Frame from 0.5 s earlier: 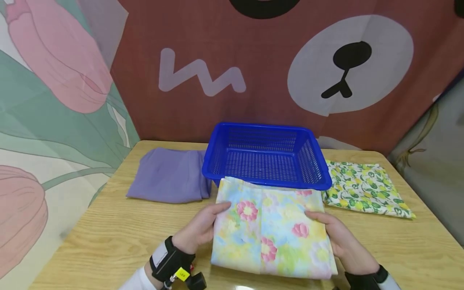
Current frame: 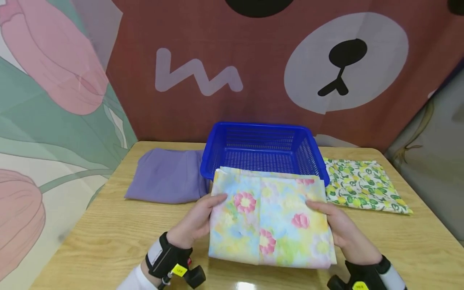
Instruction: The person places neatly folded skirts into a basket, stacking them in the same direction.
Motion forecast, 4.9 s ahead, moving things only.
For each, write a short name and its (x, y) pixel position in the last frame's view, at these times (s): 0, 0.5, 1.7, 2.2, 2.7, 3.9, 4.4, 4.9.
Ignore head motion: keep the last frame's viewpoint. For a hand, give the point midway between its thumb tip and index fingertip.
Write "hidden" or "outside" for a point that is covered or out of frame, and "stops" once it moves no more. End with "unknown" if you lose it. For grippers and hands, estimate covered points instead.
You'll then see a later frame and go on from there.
pastel floral folded skirt: (270, 217) (267, 189) (265, 152) (265, 154) (264, 155) (263, 162) stops
left hand: (234, 191) (234, 168) (232, 141) (232, 149) (236, 151) (245, 158) stops

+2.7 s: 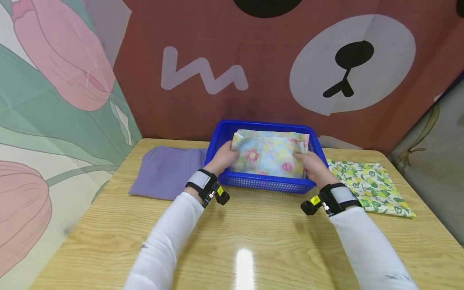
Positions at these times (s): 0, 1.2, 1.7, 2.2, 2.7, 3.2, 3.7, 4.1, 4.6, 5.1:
left hand: (241, 150) (249, 157) (248, 162) (250, 160) (247, 154) (239, 173) (235, 183) (232, 188) (238, 221) (238, 224)
right hand: (296, 150) (291, 157) (299, 151) (297, 148) (297, 153) (304, 178) (305, 193) (306, 203) (298, 224) unknown

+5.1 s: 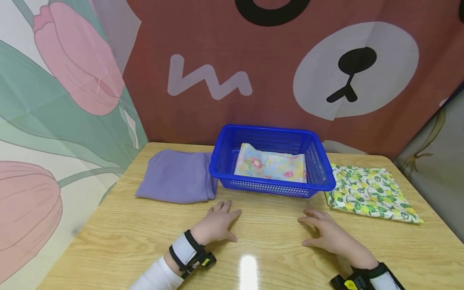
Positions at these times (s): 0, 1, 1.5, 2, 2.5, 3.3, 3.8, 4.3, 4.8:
purple folded skirt: (178, 176) (178, 176) (178, 176) (178, 176) (178, 176) (177, 190) (179, 205) (183, 216) (190, 226)
left hand: (241, 227) (206, 173) (194, 170) (191, 171) (191, 171) (189, 185) (190, 199) (196, 210) (203, 222)

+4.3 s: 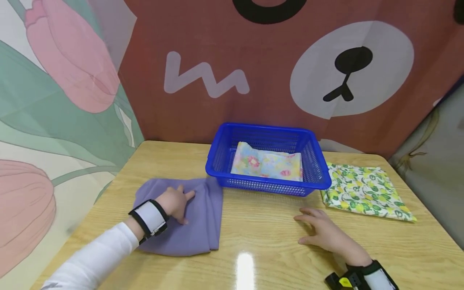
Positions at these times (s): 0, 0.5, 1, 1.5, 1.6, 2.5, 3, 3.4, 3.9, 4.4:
purple folded skirt: (180, 215) (187, 225) (204, 225) (225, 227) (230, 228) (259, 229) (269, 230) stops
left hand: (192, 209) (200, 220) (221, 222) (244, 222) (249, 223) (276, 226) (288, 226) (291, 222) (260, 204) (235, 205)

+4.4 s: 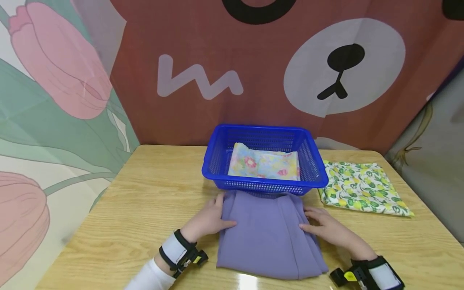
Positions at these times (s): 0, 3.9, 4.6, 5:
purple folded skirt: (267, 232) (277, 188) (282, 147) (275, 152)
left hand: (233, 207) (243, 168) (244, 131) (243, 141)
right hand: (301, 220) (309, 174) (313, 137) (302, 147)

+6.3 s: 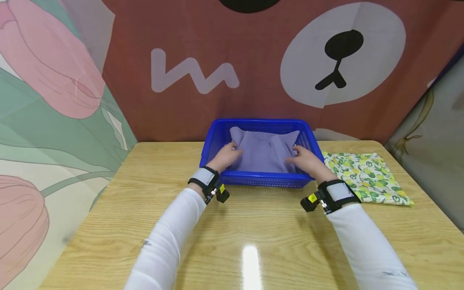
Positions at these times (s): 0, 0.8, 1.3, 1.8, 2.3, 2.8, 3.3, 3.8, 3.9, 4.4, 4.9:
left hand: (242, 147) (241, 158) (240, 161) (238, 162) (239, 181) (241, 201) (239, 218) stops
right hand: (292, 152) (286, 160) (280, 160) (291, 169) (298, 186) (304, 210) (306, 223) (310, 213) (317, 204) (341, 178) (335, 181)

